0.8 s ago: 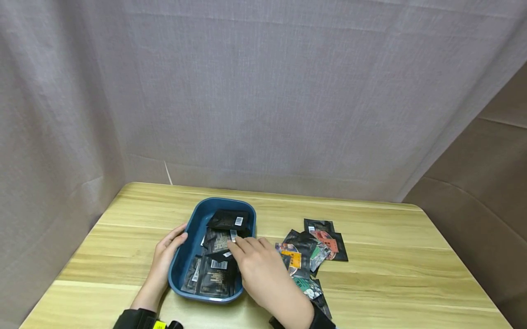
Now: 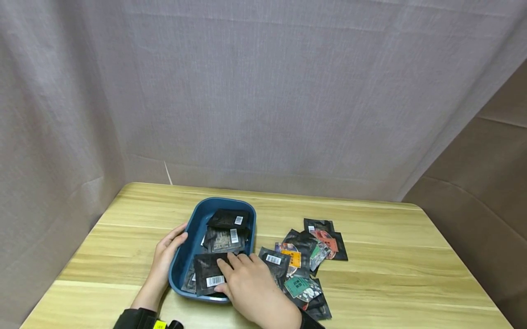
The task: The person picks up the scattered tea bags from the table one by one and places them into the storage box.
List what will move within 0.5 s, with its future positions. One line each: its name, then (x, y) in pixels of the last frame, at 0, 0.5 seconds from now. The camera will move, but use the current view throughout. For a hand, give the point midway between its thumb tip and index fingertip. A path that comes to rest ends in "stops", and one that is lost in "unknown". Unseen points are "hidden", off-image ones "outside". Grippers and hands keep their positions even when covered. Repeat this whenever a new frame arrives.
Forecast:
right hand: (225, 271) (234, 262)

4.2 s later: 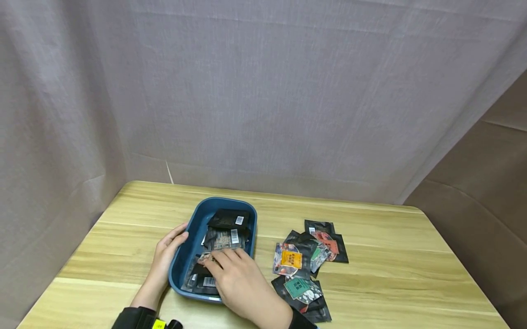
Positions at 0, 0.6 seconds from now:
right hand: (217, 266) (228, 258)

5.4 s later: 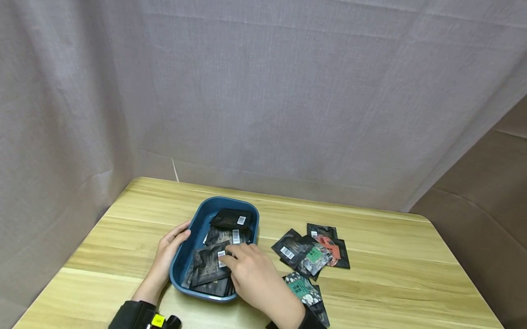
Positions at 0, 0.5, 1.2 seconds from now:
right hand: (236, 261) (269, 241) (295, 244)

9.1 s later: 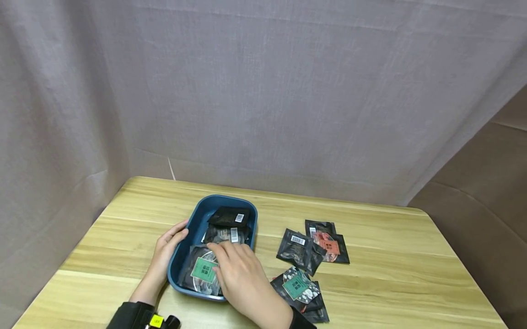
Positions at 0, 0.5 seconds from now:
right hand: (221, 254) (232, 246)

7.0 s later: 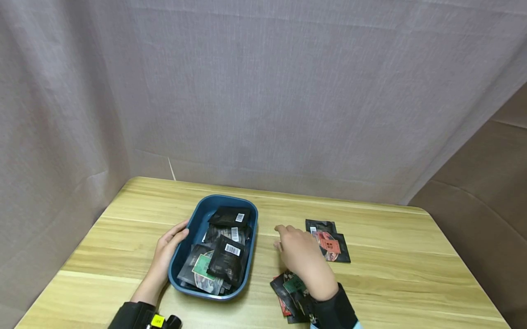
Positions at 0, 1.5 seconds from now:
right hand: (283, 236) (311, 243)

